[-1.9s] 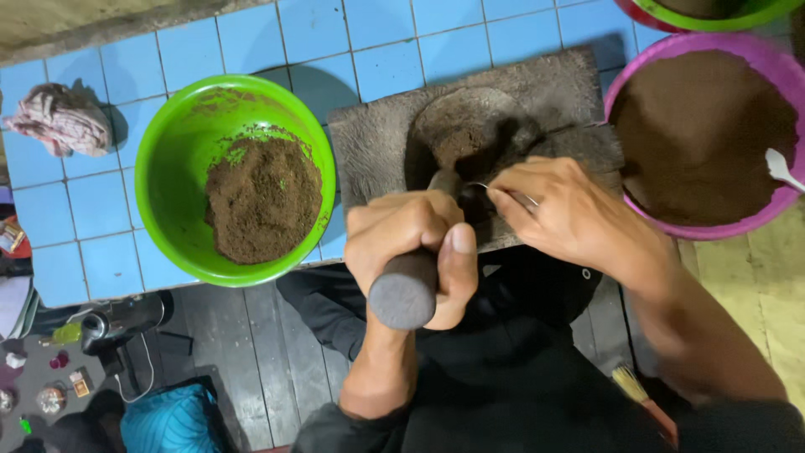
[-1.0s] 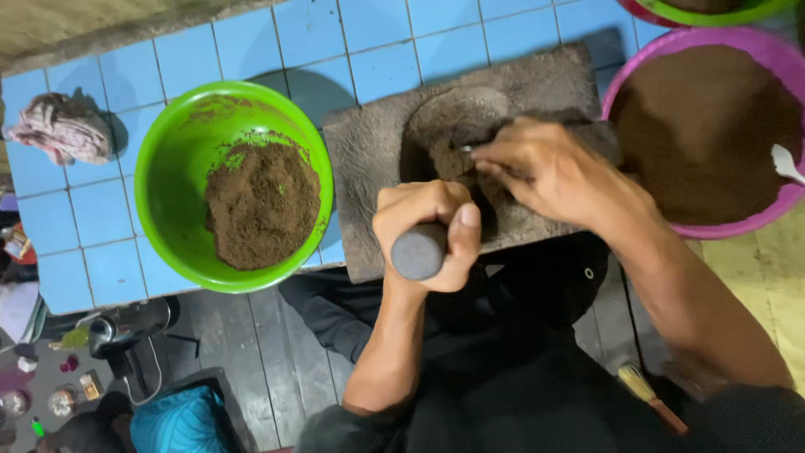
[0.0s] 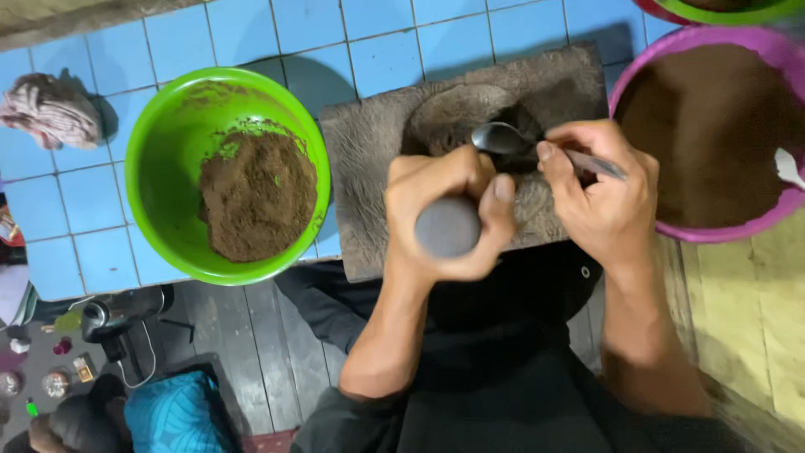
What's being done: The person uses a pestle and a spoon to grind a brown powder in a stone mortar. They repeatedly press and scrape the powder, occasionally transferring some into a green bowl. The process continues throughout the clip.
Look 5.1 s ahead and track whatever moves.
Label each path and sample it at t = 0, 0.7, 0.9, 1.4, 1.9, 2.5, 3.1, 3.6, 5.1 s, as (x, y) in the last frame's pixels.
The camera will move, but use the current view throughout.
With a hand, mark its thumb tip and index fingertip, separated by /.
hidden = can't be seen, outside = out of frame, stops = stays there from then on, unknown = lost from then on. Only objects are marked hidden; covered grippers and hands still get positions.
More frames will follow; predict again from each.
long dark pestle: (453, 199) (496, 174) (506, 170) (527, 169) (578, 181) (521, 203) (621, 207) (636, 221) (497, 177)
metal spoon: (547, 150) (527, 107) (532, 102) (497, 79) (399, 167) (403, 163) (429, 156) (472, 183) (394, 155)
left hand: (505, 175)/(462, 216) (546, 175)/(505, 172) (567, 204)/(525, 138) (561, 235)/(505, 78) (404, 175)/(377, 187) (399, 167)/(401, 146) (428, 163)/(435, 137) (458, 183)/(475, 185) (393, 174)/(398, 153)
right hand: (545, 144)/(552, 139) (520, 122)/(510, 116) (604, 117)/(575, 82) (497, 189)/(511, 144) (667, 165)/(633, 207) (513, 167)/(536, 201) (622, 223)/(699, 263) (714, 247)/(723, 283) (513, 155)/(534, 195)

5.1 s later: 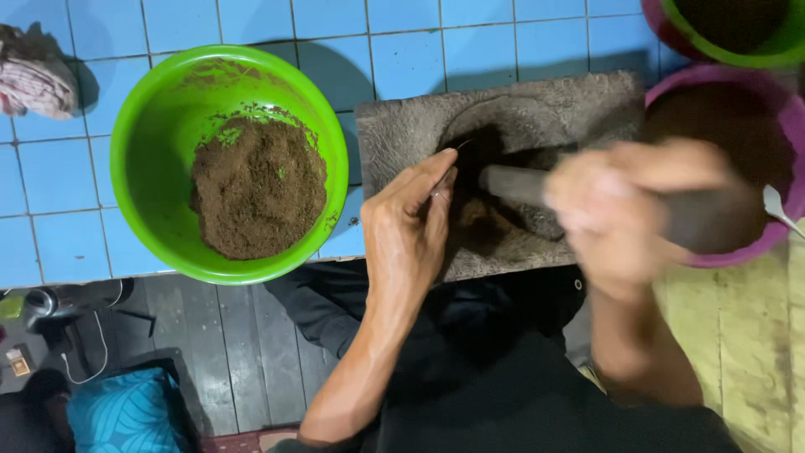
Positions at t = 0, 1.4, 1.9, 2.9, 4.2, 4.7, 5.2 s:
long dark pestle: (585, 196) (662, 233) (652, 225) (646, 250) (598, 179) (603, 198) (643, 232)
metal spoon: (450, 157) (496, 213) (489, 180) (469, 164) (447, 181) stops
left hand: (447, 178)/(455, 157) (476, 221)/(503, 187) (477, 186)/(494, 160) (465, 173)/(477, 150) (450, 175)/(466, 154) stops
right hand: (608, 176)/(629, 220) (712, 229)/(734, 292) (736, 229)/(700, 271) (668, 236)/(699, 295) (603, 125)/(613, 172) (622, 153)/(621, 191) (627, 243)/(702, 280)

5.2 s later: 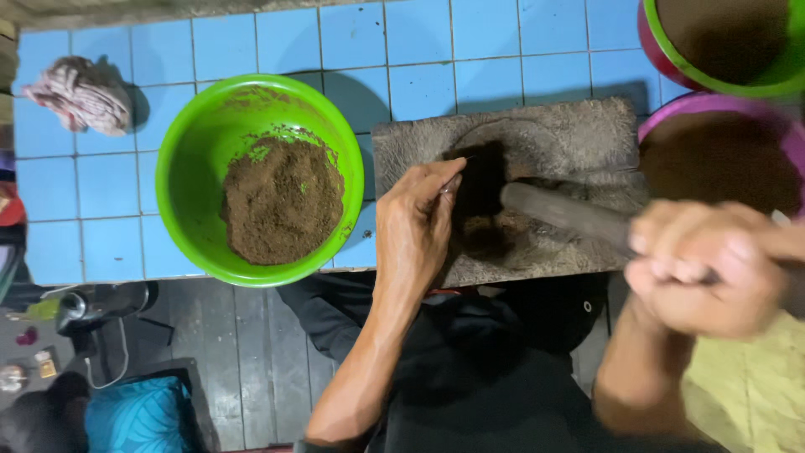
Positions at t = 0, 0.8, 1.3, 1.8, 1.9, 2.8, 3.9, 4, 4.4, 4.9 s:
long dark pestle: (629, 235) (676, 294) (672, 296) (663, 288) (663, 289) (661, 292) (653, 286) (655, 280) (585, 244) (684, 284)
metal spoon: (448, 187) (512, 180) (509, 241) (519, 171) (519, 164) (543, 166) (526, 206) (511, 191) (446, 175) (514, 167)
left hand: (450, 183)/(465, 163) (494, 184)/(528, 157) (500, 251)/(522, 245) (510, 172)/(512, 187) (509, 170)/(510, 188) (527, 174)/(537, 171) (501, 212)/(521, 189) (484, 204)/(515, 180) (448, 173)/(463, 157) (495, 183)/(517, 156)
right hand: (614, 245)/(684, 279) outside/(747, 375) (793, 373)/(745, 371) (783, 370)/(734, 371) (772, 368)/(742, 371) (777, 379)/(740, 374) (768, 364)/(730, 364) (776, 355)/(722, 355) (619, 227)/(619, 255) outside/(764, 361)

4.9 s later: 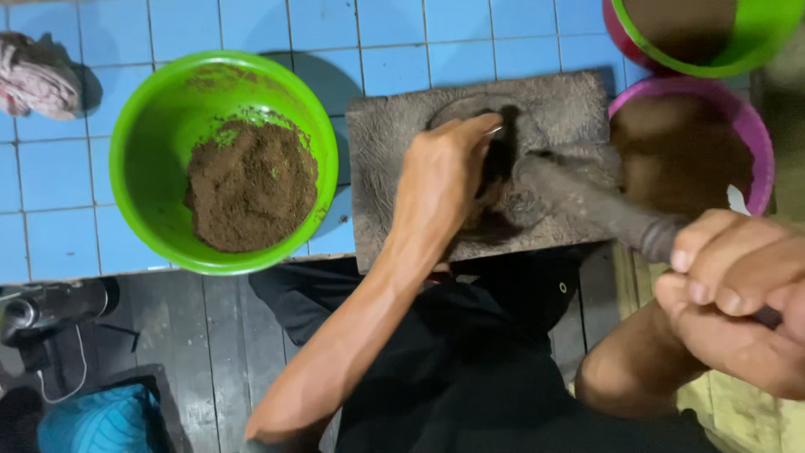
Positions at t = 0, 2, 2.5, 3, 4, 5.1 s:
long dark pestle: (660, 237) hidden (687, 284) (591, 205) (554, 140) (536, 141)
metal spoon: (493, 131) (482, 187) (498, 131) (449, 141) (426, 135) (429, 131)
left hand: (474, 148)/(496, 119) (477, 180)/(483, 194) (476, 137)/(479, 150) (451, 146)/(463, 131) (431, 135)/(443, 119) (431, 132)/(441, 117)

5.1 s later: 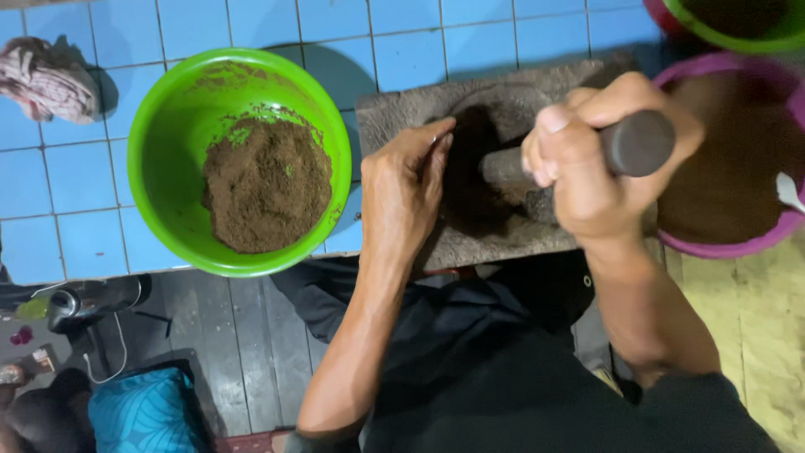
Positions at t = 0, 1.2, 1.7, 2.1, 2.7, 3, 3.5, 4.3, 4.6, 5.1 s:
long dark pestle: (556, 157) (699, 282) (699, 280) (701, 280) (702, 286) (702, 276) (605, 198) (567, 168) (544, 162) (552, 166)
metal spoon: (439, 138) (520, 197) (500, 155) (528, 157) (509, 187) (496, 163) (436, 145) (431, 147) stops
left hand: (442, 139)/(451, 122) (522, 203)/(523, 193) (487, 164)/(502, 140) (521, 167)/(542, 150) (488, 181)/(513, 162) (475, 173)/(495, 146) (447, 153)/(454, 132) (435, 151)/(445, 127) (432, 148)/(443, 125) (429, 146)/(440, 123)
right hand: (551, 111)/(570, 143) (695, 284)/(708, 334) (696, 292)/(746, 360) (680, 282)/(727, 349) (695, 286)/(768, 362) (674, 272)/(713, 353) (652, 175)/(653, 210) (583, 130)/(591, 151) (524, 123)/(546, 156) (542, 123)/(560, 179)

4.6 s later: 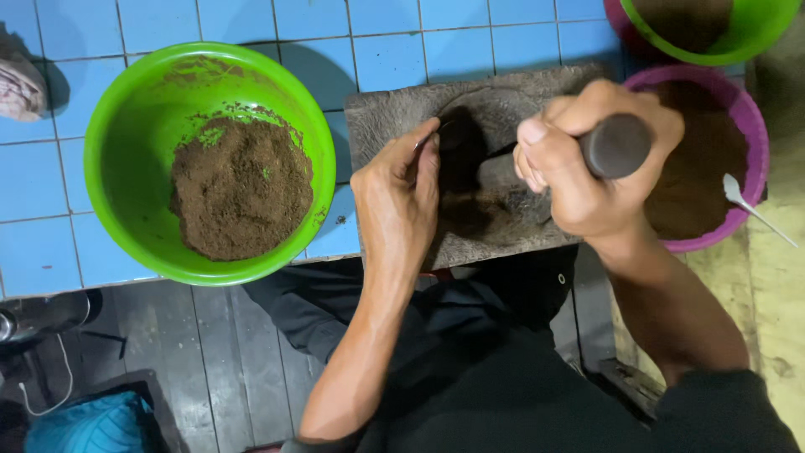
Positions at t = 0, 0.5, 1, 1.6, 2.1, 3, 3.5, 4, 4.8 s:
long dark pestle: (547, 160) (558, 163) (622, 231) (645, 266) (633, 252) (623, 248) (610, 237) (569, 179) (552, 181)
metal spoon: (423, 142) (420, 146) (467, 160) (491, 196) (491, 223) (496, 139) (436, 146) (427, 148) (425, 144)
left hand: (428, 149)/(437, 126) (424, 147)/(435, 124) (450, 169)/(465, 142) (485, 193)/(492, 184) (499, 233)/(507, 197) (482, 147)/(479, 158) (437, 161)/(447, 137) (429, 148)/(436, 129) (426, 149)/(435, 131)
right hand: (529, 122)/(549, 154) (549, 121)/(564, 177) (692, 272)/(690, 292) (778, 340)/(720, 339) (758, 324)/(708, 316) (745, 301)/(727, 302) (722, 262)/(670, 285) (620, 138)/(617, 175) (568, 143)/(570, 185)

